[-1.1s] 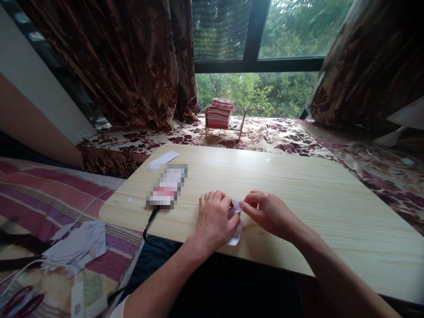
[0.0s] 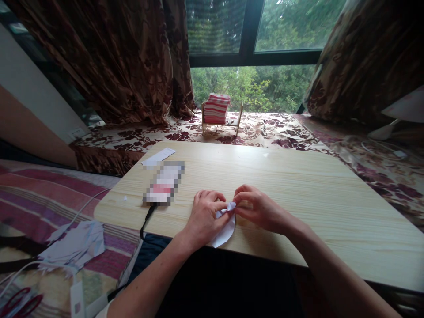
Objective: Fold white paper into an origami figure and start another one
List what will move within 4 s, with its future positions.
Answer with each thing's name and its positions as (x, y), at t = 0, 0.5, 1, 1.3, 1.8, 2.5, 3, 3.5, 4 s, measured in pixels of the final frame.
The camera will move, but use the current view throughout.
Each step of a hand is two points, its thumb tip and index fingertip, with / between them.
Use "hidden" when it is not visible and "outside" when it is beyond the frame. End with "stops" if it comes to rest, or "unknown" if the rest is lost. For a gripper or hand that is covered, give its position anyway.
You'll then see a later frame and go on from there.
left hand: (231, 212)/(234, 211) (229, 214)/(228, 213) (227, 215)/(228, 215) (227, 215)/(228, 215) (226, 215)/(228, 213) (226, 216)/(226, 214) stops
right hand: (235, 208)/(233, 209) (241, 210)/(233, 207) (241, 211)/(233, 215) (239, 213)/(229, 214) (242, 214)/(233, 207) (241, 218)/(227, 213) (242, 222)/(233, 220) (242, 220)/(230, 216) (241, 224)/(230, 226)

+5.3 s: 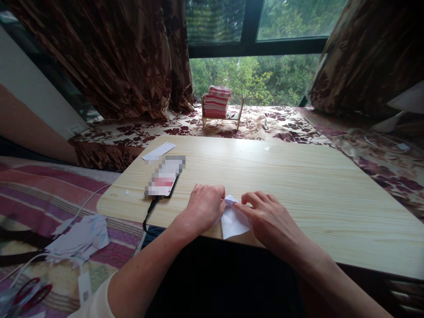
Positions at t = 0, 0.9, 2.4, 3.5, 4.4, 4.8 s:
white origami paper: (233, 220) (231, 216) (230, 211) (242, 222) (246, 224) (260, 219)
left hand: (222, 199)/(224, 203) (223, 206)/(222, 211) (222, 208)/(223, 214) (224, 212)/(227, 207) (227, 208)/(230, 209) (239, 211)/(244, 211)
right hand: (252, 211)/(235, 209) (244, 225)/(229, 207) (240, 226)/(227, 209) (258, 213)/(241, 200) (244, 212)/(241, 204) (249, 213)/(245, 217)

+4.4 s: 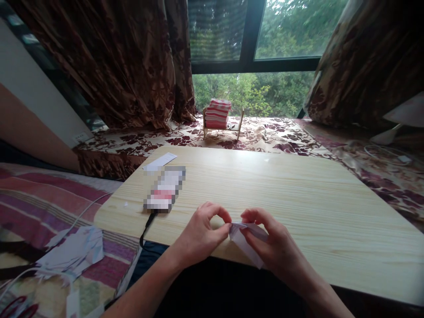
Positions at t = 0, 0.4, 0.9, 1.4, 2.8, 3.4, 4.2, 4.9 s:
white origami paper: (247, 243) (261, 238) (249, 193) (252, 193) (246, 190) (248, 192) (244, 192) (248, 190)
left hand: (227, 224)/(230, 226) (240, 229)/(245, 230) (229, 202)/(229, 210) (237, 207)/(239, 215) (237, 211)/(228, 211) (240, 212)/(231, 214) (236, 206)/(231, 215) (239, 208)/(232, 216)
right hand: (245, 229)/(242, 220) (250, 231)/(246, 236) (268, 213)/(265, 214) (250, 219)/(249, 220) (249, 210)/(255, 224) (247, 214)/(254, 228) (252, 204)/(251, 223) (242, 212)/(240, 215)

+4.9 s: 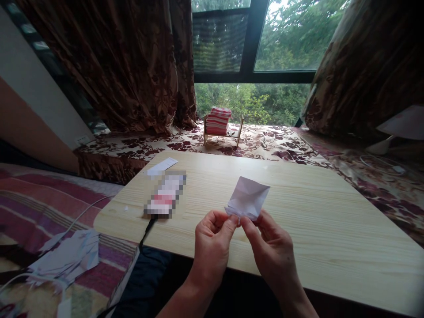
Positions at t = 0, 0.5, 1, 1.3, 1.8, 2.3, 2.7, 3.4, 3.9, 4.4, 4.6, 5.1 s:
white origami paper: (248, 198) (249, 198) (254, 204) (251, 202) (262, 225) (245, 197) (248, 203) (240, 201) (239, 196) (236, 204) (237, 201) (244, 204)
left hand: (239, 215)/(232, 223) (237, 214)/(234, 214) (241, 218)/(248, 219) (234, 219)/(240, 220) (239, 226)/(242, 234) (233, 211)/(234, 215) (241, 221)/(244, 224) (237, 214)/(238, 225) (237, 216)/(240, 229) (232, 222)/(233, 231) (241, 221)/(241, 218) (242, 218)/(243, 228)
right hand: (242, 219)/(240, 222) (243, 220)/(239, 216) (249, 218)/(245, 215) (263, 223)/(280, 202) (246, 221)/(242, 226) (249, 215)/(246, 210) (245, 212)/(242, 216) (247, 204)/(240, 206) (242, 214)/(241, 227) (241, 226)/(239, 235) (241, 224)/(240, 235) (246, 222)/(246, 234)

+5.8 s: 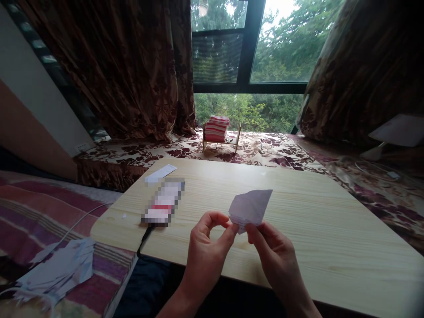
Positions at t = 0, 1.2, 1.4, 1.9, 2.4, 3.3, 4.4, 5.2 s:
left hand: (236, 225)/(229, 225) (238, 227)/(234, 231) (237, 228)/(232, 233) (238, 228)/(234, 234) (239, 228)/(232, 231) (239, 230)/(231, 231) (239, 228)/(231, 229) (240, 229)/(232, 228)
right hand: (247, 226)/(242, 232) (240, 232)/(236, 236) (242, 230)/(245, 247) (249, 227)/(248, 244) (247, 237)/(245, 232) (246, 236)/(245, 237) stops

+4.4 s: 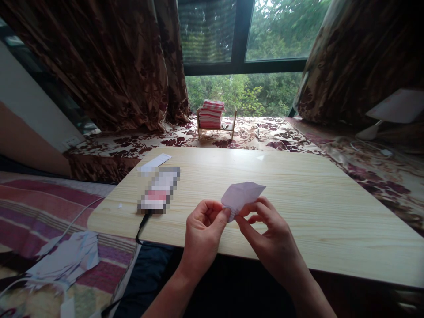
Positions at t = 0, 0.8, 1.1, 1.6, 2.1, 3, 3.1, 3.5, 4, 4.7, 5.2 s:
white origami paper: (241, 196) (244, 197) (239, 195) (239, 195) (242, 196) (252, 190) (254, 189) (253, 190) (251, 191) (246, 200) (258, 237)
left hand: (231, 209)/(224, 210) (233, 210)/(225, 209) (234, 209)/(231, 208) (235, 210)/(231, 212) (234, 208)/(233, 215) (238, 209)/(243, 223) (238, 209)/(241, 222) unknown
right hand: (240, 216)/(240, 221) (239, 216)/(239, 218) (240, 213)/(241, 215) (238, 208)/(236, 217) (240, 210)/(237, 219) (244, 201)/(242, 213) (244, 200)/(242, 213) unknown

